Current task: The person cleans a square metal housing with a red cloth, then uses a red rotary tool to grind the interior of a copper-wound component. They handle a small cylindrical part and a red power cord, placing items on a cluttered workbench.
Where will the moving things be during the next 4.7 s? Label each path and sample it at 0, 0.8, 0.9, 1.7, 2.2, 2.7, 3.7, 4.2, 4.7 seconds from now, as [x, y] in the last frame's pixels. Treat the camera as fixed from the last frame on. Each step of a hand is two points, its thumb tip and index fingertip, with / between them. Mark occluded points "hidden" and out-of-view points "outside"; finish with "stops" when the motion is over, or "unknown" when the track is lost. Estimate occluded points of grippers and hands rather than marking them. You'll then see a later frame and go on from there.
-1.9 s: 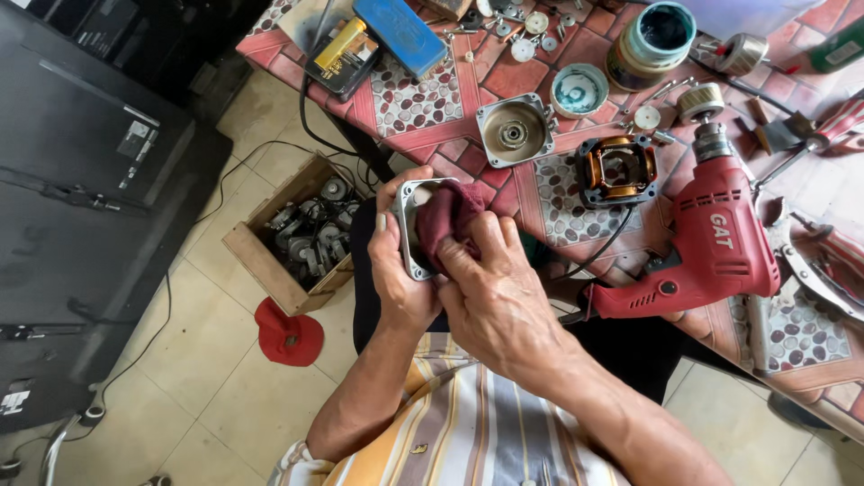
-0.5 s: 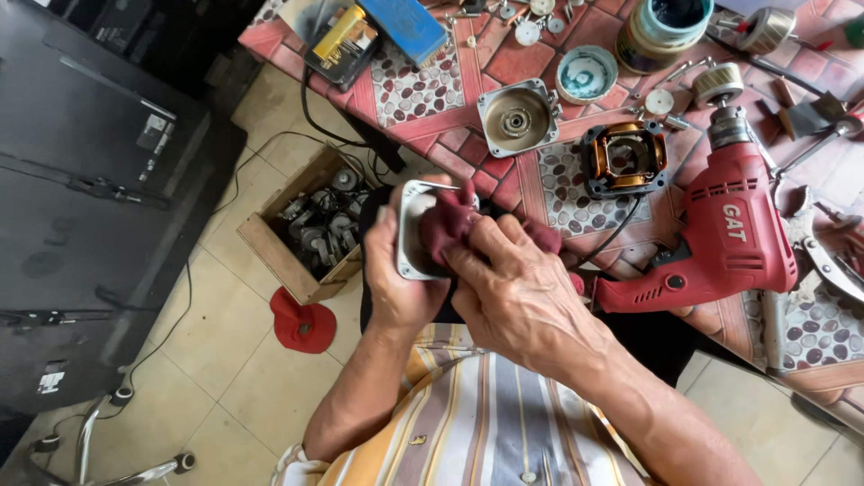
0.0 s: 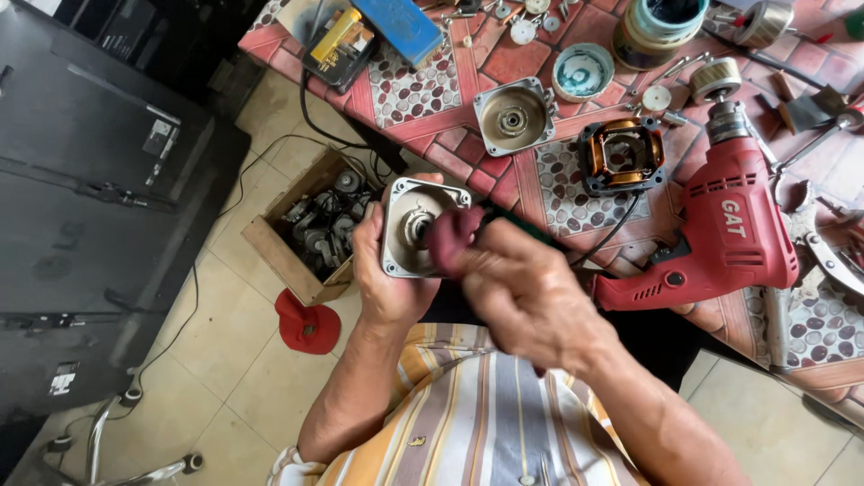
square metal motor housing: [424, 228] [421, 239] [414, 233] [423, 237] [440, 193] [462, 163] [490, 109] [496, 152] [507, 137]
dark red cloth: [454, 239] [445, 250] [509, 280] [523, 306] outside [863, 169] stops
left hand: [375, 214]/[433, 186] [379, 229]/[423, 197] [358, 224]/[410, 190] [377, 217]/[444, 201] [390, 173]/[464, 171] [414, 153]/[496, 169] [428, 95]/[529, 144] [489, 186]/[443, 138] [456, 112]/[532, 158]
right hand: [477, 281]/[442, 264] [470, 287]/[457, 286] [530, 242]/[507, 246] [544, 295]/[524, 287] outside [845, 83]/outside [688, 69]/[686, 20] [694, 47]/[676, 31] [709, 44]/[691, 24]

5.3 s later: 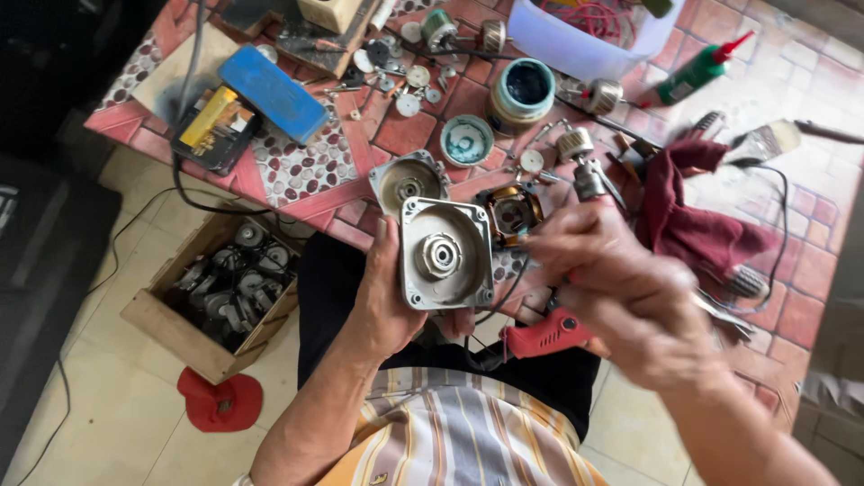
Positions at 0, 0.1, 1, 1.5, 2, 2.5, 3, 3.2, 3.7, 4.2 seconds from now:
square metal motor housing: [445, 254] [462, 265] [467, 286] [459, 309] [465, 296] [462, 291] [459, 304] [458, 305] [468, 313] [462, 299]
left hand: [388, 230]/[478, 265] [459, 297]/[409, 247] [430, 269]/[465, 259] [418, 315]/[465, 247] [428, 332]/[457, 236] [422, 335]/[448, 235] [451, 380]/[439, 261] [452, 377]/[428, 274] [464, 384]/[430, 289] [463, 355]/[418, 296]
right hand: [559, 302]/[532, 255] [540, 317]/[502, 279] [524, 327]/[473, 312] [522, 342]/[466, 319] [530, 330]/[478, 303] [522, 325]/[474, 302] [522, 326]/[481, 298] [513, 334]/[469, 305] [521, 327]/[483, 336] [526, 321]/[474, 312]

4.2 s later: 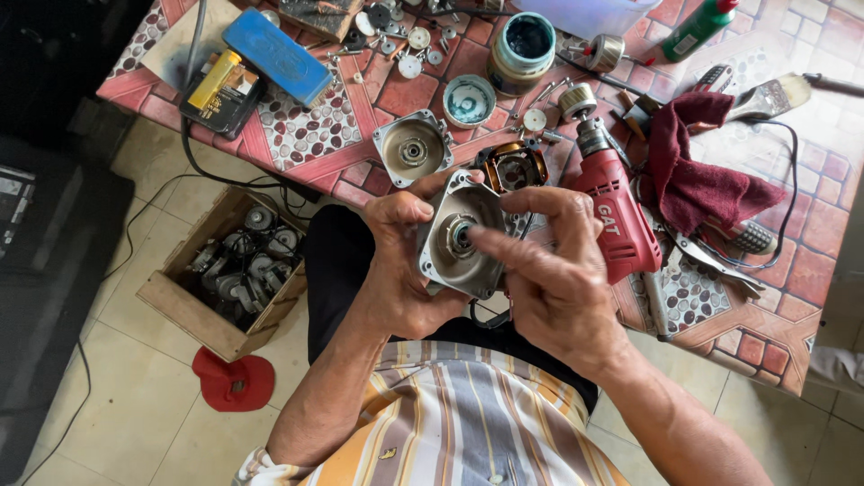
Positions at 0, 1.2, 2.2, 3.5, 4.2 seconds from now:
square metal motor housing: [463, 235] [454, 229] [414, 219] [430, 217] [428, 221]
left hand: [466, 293]/[420, 229] [468, 281]/[421, 192] [448, 261]/[374, 214] [457, 250]/[396, 210] [454, 257]/[397, 218]
right hand: [528, 260]/[475, 244] [500, 256]/[471, 226] [588, 111]/[559, 73] [497, 253]/[444, 222] [498, 251]/[437, 222]

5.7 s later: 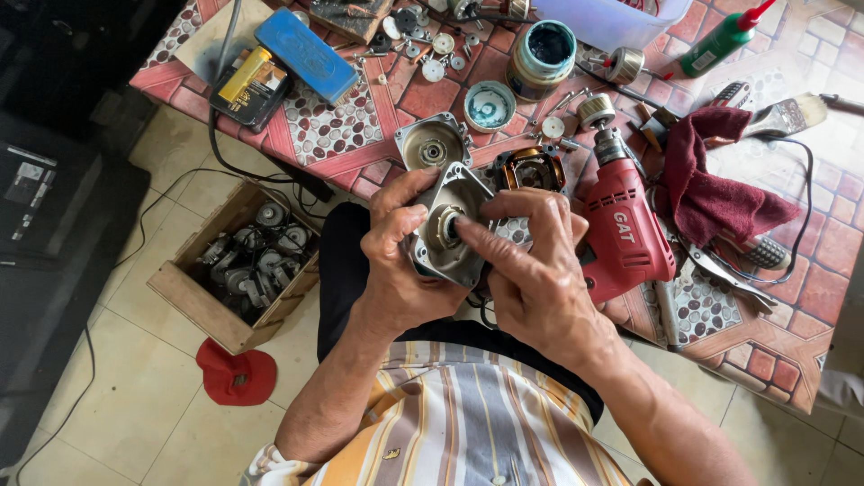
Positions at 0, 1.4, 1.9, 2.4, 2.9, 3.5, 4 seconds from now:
square metal motor housing: [452, 227] [446, 229] [443, 43] outside outside outside outside
left hand: [475, 261]/[419, 223] [443, 279]/[437, 157] [467, 90]/[421, 10] outside outside outside outside
right hand: [513, 263]/[464, 230] [521, 255]/[473, 246] [598, 84]/[585, 36] [602, 86]/[560, 71] [606, 78]/[566, 68] [576, 116]/[539, 92] [595, 117]/[566, 66]

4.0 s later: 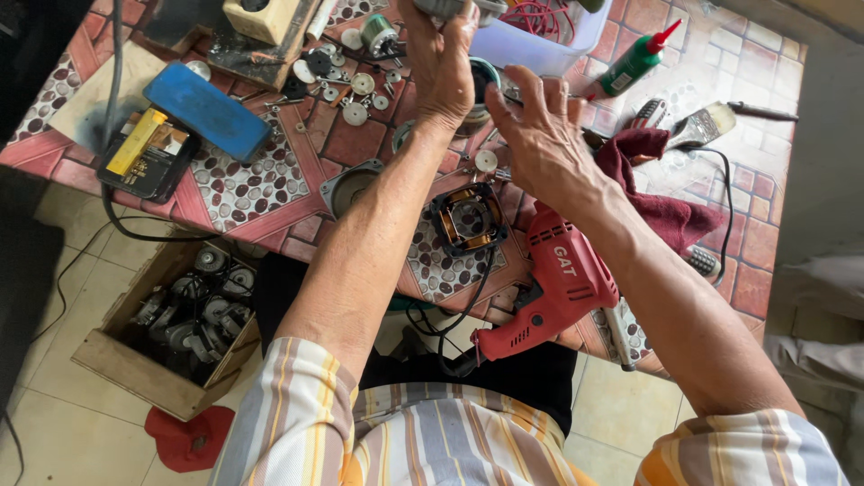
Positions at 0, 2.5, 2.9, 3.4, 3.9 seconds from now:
square metal motor housing: [456, 5] [418, 338] [464, 406] [381, 362] [378, 324]
dark red cloth: [651, 198] [680, 390] [571, 326] [670, 301] [711, 290]
left hand: [471, 7]/outside [370, 395]/[442, 285] [410, 472]/[482, 328] [351, 423]/[393, 292] [379, 387]/[359, 281]
right hand: [524, 146]/[488, 99] [552, 440]/[570, 388] [565, 337]/[562, 315] unknown

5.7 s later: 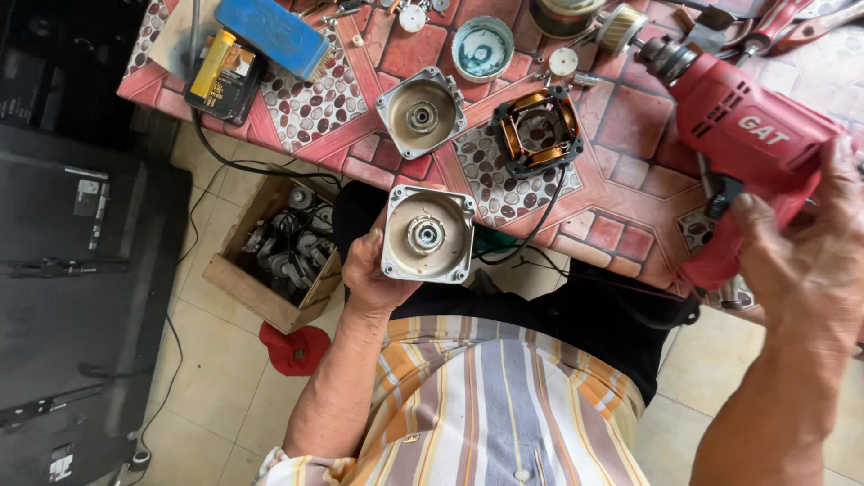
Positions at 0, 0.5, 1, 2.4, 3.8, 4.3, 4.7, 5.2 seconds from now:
square metal motor housing: [428, 235] [422, 236] [423, 230] [416, 219] [384, 222] [354, 219] [349, 243] [362, 249]
red GAT power drill: [759, 139] [769, 133] [775, 136] [739, 145] stops
wooden-handled paintbrush: [814, 27] hidden hidden hidden [472, 221] [416, 273] [489, 278] [436, 281]
left hand: [376, 240]/[423, 200] [372, 236]/[417, 197] [375, 244]/[426, 190] [386, 268]/[389, 182] [379, 264]/[382, 191] [317, 261]/[340, 181] [300, 261]/[337, 199] [321, 254]/[351, 216]
right hand: [750, 202]/[846, 145] [763, 197]/[785, 213] [780, 230]/[803, 255] unknown

